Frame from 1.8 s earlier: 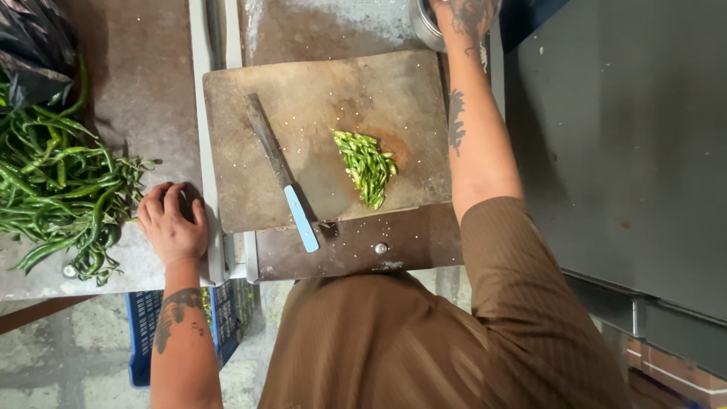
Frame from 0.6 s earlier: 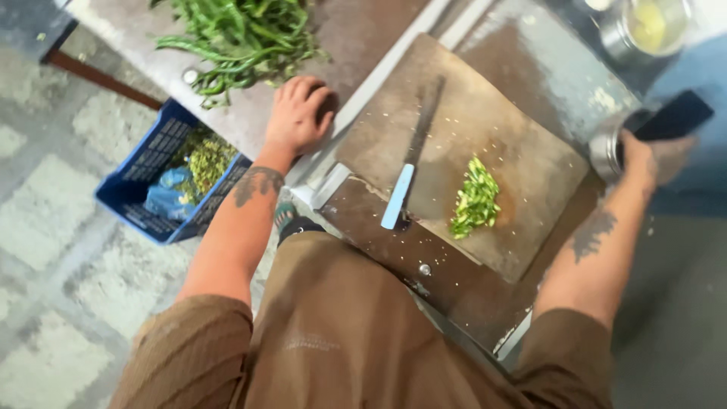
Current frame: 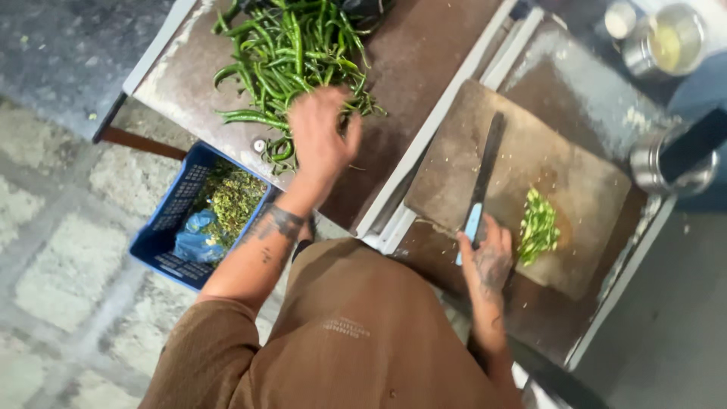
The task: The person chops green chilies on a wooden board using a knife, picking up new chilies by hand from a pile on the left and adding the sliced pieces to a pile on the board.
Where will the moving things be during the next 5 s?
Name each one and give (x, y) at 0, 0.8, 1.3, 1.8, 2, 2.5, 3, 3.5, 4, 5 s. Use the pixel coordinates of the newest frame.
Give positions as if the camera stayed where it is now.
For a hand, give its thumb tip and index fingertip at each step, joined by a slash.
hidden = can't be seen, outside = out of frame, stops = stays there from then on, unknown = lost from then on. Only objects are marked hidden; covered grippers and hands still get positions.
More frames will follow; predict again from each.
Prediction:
knife with light blue handle: (480, 190) (478, 220) (476, 231) (476, 228) (472, 224) (460, 245) (463, 246) (461, 214) (462, 205) (455, 219)
green chili: hidden hidden (464, 205) (477, 225) (477, 224) (479, 225) (482, 225) (481, 226) (482, 226) (471, 219)
right hand: (463, 232)/(484, 213) (471, 270)/(476, 260) (477, 272)/(473, 264) (475, 279)/(489, 271) (473, 285)/(483, 278) (460, 297)/(469, 297) (465, 285)/(474, 283) (461, 271)/(471, 269) (455, 257)/(464, 257) (459, 270)/(469, 269)

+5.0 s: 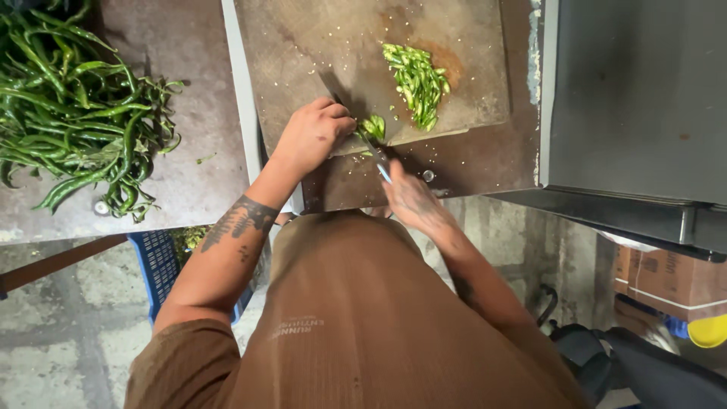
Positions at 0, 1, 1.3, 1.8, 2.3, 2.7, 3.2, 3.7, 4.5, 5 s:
knife with light blue handle: (363, 136) (366, 144) (375, 148) (391, 139) (391, 140) (385, 135) (372, 139) (380, 155) (351, 122) (374, 147)
green chili: hidden hidden hidden hidden (112, 145) (308, 127) (350, 125) stops
left hand: (343, 134)/(350, 127) (339, 136)/(346, 130) (332, 130)/(343, 123) (262, 130)/(266, 124) (123, 140)/(105, 132) (289, 134)/(294, 123) (330, 122)/(340, 113) (336, 129)/(340, 118) (340, 137)/(345, 119) (331, 128)/(341, 123)
right hand: (388, 182)/(398, 175) (385, 186)/(394, 179) (397, 193)/(403, 181) (398, 174)/(400, 173) (400, 184)/(401, 178) (402, 181)/(406, 178) (404, 193)/(413, 182) (401, 196)/(411, 186) (376, 166)/(386, 161) (404, 197)/(414, 187)

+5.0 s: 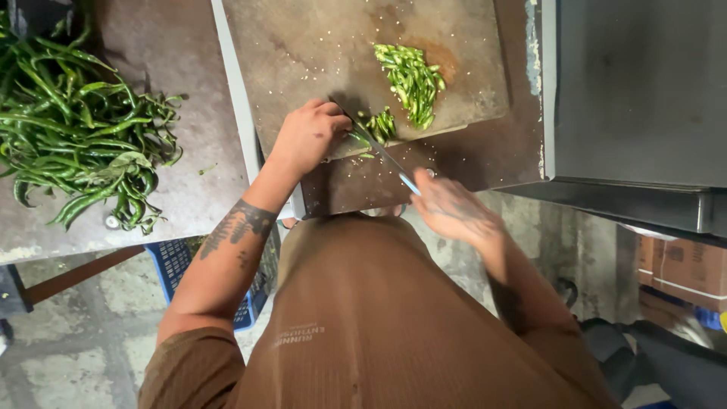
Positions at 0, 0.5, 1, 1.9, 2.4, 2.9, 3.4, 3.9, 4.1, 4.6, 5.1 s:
knife with light blue handle: (379, 150) (380, 150) (376, 156) (362, 153) (348, 141) (343, 128) (381, 139) (382, 143) (382, 140) (365, 131) (354, 131)
green chili: hidden hidden hidden hidden hidden hidden hidden hidden (262, 105) (339, 129) (344, 131)
left hand: (336, 134)/(345, 128) (339, 134)/(344, 127) (339, 138)/(344, 130) (331, 142)/(339, 132) (332, 145)/(337, 136) (333, 144)/(336, 136) (157, 134)/(157, 127) (93, 103)/(80, 91) (237, 114)/(243, 99) (317, 126)/(324, 120) (322, 126)/(336, 122)
right hand: (412, 198)/(421, 188) (415, 197)/(419, 184) (399, 195)/(407, 185) (387, 196)/(394, 187) (374, 187)/(383, 177) (363, 182)/(371, 177) (388, 177)/(392, 175) (389, 181)/(394, 178) (390, 183)/(398, 183) (388, 180)/(396, 165) (389, 185)/(399, 176)

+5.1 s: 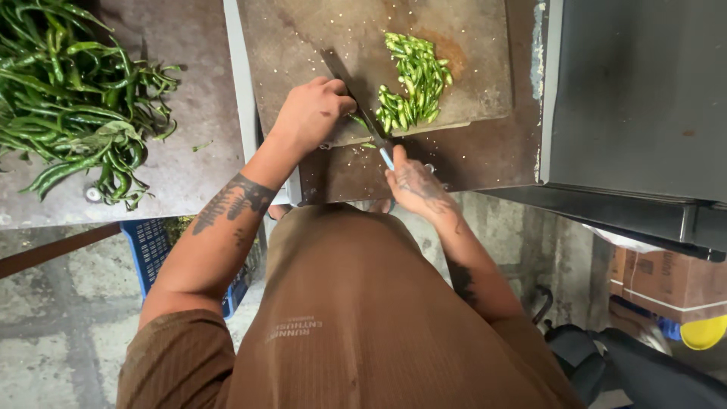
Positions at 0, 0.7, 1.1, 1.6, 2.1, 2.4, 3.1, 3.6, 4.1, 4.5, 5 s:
knife with light blue handle: (365, 120) (365, 135) (362, 133) (353, 115) (373, 131) (364, 119) (384, 130) (389, 138) (383, 123) (389, 121) (385, 137)
green chili: hidden hidden hidden hidden hidden hidden hidden (46, 129) (339, 101) (357, 119) (368, 118)
left hand: (334, 112)/(349, 109) (341, 121)/(349, 117) (344, 125)/(350, 118) (329, 116)/(341, 110) (332, 116)/(343, 108) (343, 117)/(350, 113) (88, 174)/(79, 156) (77, 128)/(47, 125) (313, 88)/(289, 81) (342, 110)/(355, 105) (353, 109)/(365, 108)
right hand: (396, 177)/(407, 169) (387, 184)/(397, 176) (386, 184)/(395, 174) (383, 171)/(392, 163) (395, 183)/(403, 172) (375, 171)/(384, 164) (391, 175)/(394, 169) (393, 178)/(396, 173) (394, 173)/(400, 168) (401, 173)/(410, 161) (413, 185)/(423, 177)

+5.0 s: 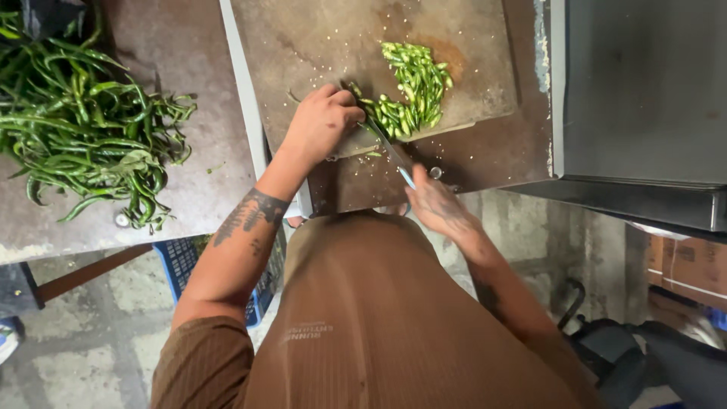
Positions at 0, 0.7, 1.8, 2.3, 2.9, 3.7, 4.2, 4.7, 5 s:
knife with light blue handle: (384, 142) (384, 148) (383, 146) (365, 141) (353, 117) (354, 127) (345, 115) (345, 116) (355, 135)
green chili: (363, 125) (360, 125) (356, 127) (350, 124) (346, 127) (349, 125) (341, 127) hidden hidden
left hand: (348, 117)/(360, 115) (350, 122)/(356, 118) (340, 121)/(347, 116) (338, 127)/(343, 121) (326, 121)/(341, 116) (333, 130)/(344, 122) (320, 126)/(330, 117) (330, 133)/(340, 123) (330, 137)/(338, 129)
right hand: (415, 188)/(424, 178) (400, 178)/(410, 173) (404, 192)/(412, 182) (392, 190)/(401, 178) (378, 165)/(388, 156) (382, 178)/(391, 169) (370, 160)/(382, 154) (379, 169)/(389, 158) (384, 186)/(394, 177)

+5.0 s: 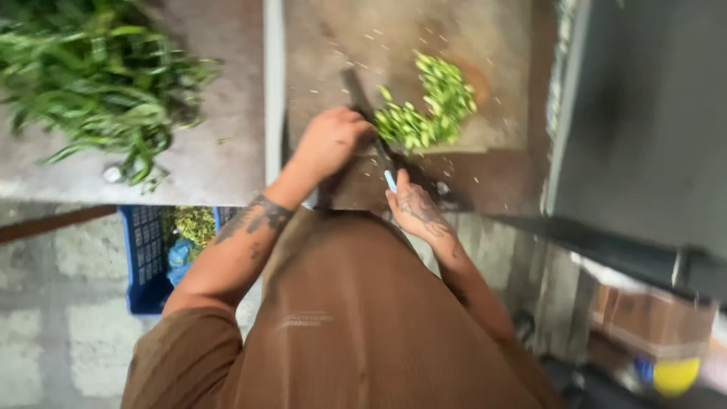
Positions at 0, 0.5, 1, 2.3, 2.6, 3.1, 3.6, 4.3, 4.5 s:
knife with light blue handle: (377, 142) (404, 144) (399, 146) (396, 140) (402, 141) (392, 140) (373, 128) (362, 143) (352, 130)
green chili: hidden hidden hidden (141, 117) (131, 63) (97, 5) stops
curved green chili: hidden hidden hidden hidden hidden (157, 30) (327, 113) (341, 118) (338, 118)
left hand: (357, 139)/(366, 133) (238, 141)/(236, 127) (115, 166)/(113, 153) (154, 120)/(135, 125) (157, 65)/(139, 71) (147, 48)/(131, 48) (302, 107)/(303, 96) (325, 109)/(336, 107) (323, 106)/(334, 105)
right hand: (396, 196)/(407, 189) (404, 181)/(410, 179) (403, 183)/(408, 181) (400, 181)/(407, 177) (404, 179)/(409, 175) (396, 176)/(405, 170) (388, 176)/(398, 175) (371, 189)/(383, 184) (362, 193)/(374, 190)

